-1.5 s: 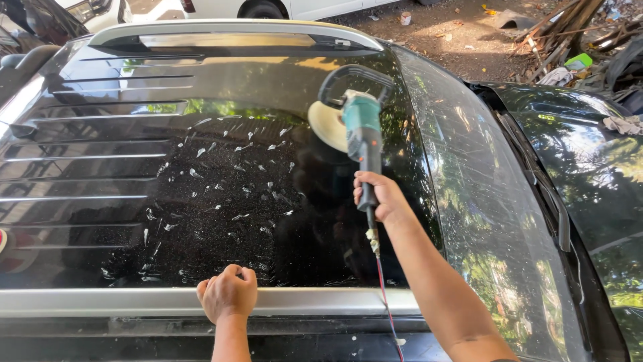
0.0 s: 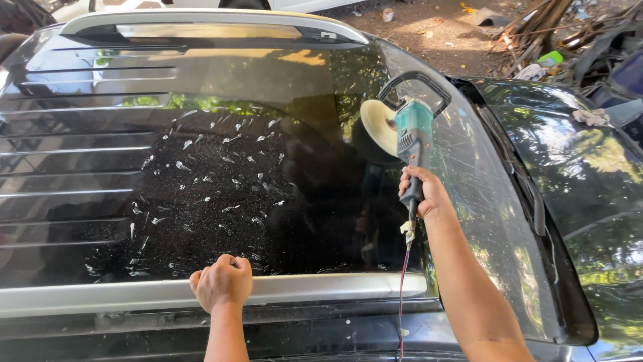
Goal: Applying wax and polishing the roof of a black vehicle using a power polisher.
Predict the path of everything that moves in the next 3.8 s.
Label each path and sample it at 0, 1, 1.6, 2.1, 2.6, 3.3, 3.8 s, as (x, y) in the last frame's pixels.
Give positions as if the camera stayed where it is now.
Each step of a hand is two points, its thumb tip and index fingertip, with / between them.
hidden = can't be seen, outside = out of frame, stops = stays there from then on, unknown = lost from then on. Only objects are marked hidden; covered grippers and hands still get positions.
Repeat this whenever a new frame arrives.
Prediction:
teal and black power polisher: (413, 129) (294, 168) (348, 161) (411, 162) (413, 194) (295, 201) (322, 215)
left hand: (236, 258)/(238, 268) (242, 270)/(244, 284) (243, 267)/(248, 284) (241, 267)/(245, 280) (242, 264)/(243, 278) (265, 304)/(253, 271) (272, 302)/(258, 269)
right hand: (409, 167)/(407, 169) (296, 238)/(297, 234) (343, 226)/(342, 225) (397, 210)/(397, 211) (388, 250)/(388, 252) (285, 290)/(287, 278) (308, 313)/(310, 296)

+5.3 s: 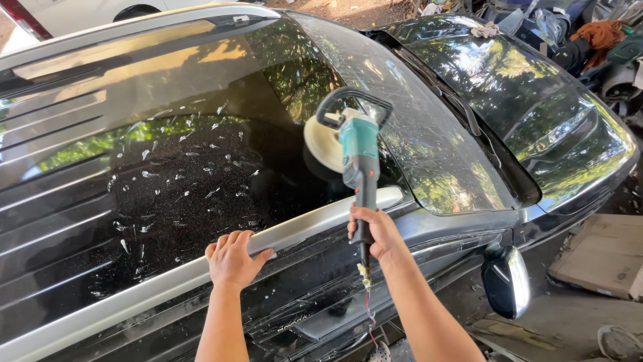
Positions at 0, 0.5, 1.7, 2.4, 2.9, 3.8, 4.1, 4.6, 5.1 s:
teal and black power polisher: (360, 144) (285, 166) (379, 136) (363, 149) (288, 181) (364, 158) (350, 169) (253, 220) (171, 270)
left hand: (271, 252)/(251, 233) (274, 253)/(253, 232) (274, 252)/(254, 234) (276, 247)/(255, 230) (277, 248)/(255, 228) (276, 245)/(256, 227) (269, 240)/(256, 224) (259, 291)/(271, 275) (209, 326)/(216, 316)
right hand: (354, 209)/(353, 207) (295, 246)/(295, 239) (366, 199)/(366, 197) (353, 222)/(352, 216) (295, 269)/(297, 259) (346, 229)/(346, 224) (333, 243)/(335, 236) (245, 317)/(247, 312) outside

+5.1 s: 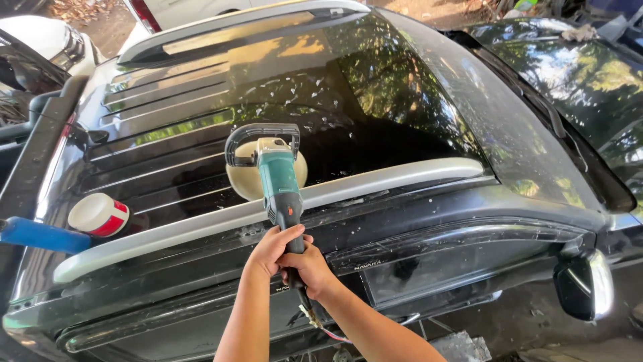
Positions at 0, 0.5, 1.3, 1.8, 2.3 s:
teal and black power polisher: (278, 177) (355, 159) (306, 186) (219, 224) (212, 227)
left hand: (300, 227)/(302, 228) (361, 219)/(361, 222) (321, 252)/(321, 254) (243, 287)/(246, 277) (242, 287)/(246, 278)
right hand: (278, 260)/(284, 252) (331, 234)/(334, 231) (290, 271)/(295, 265) (213, 321)/(218, 312) (214, 324)/(223, 310)

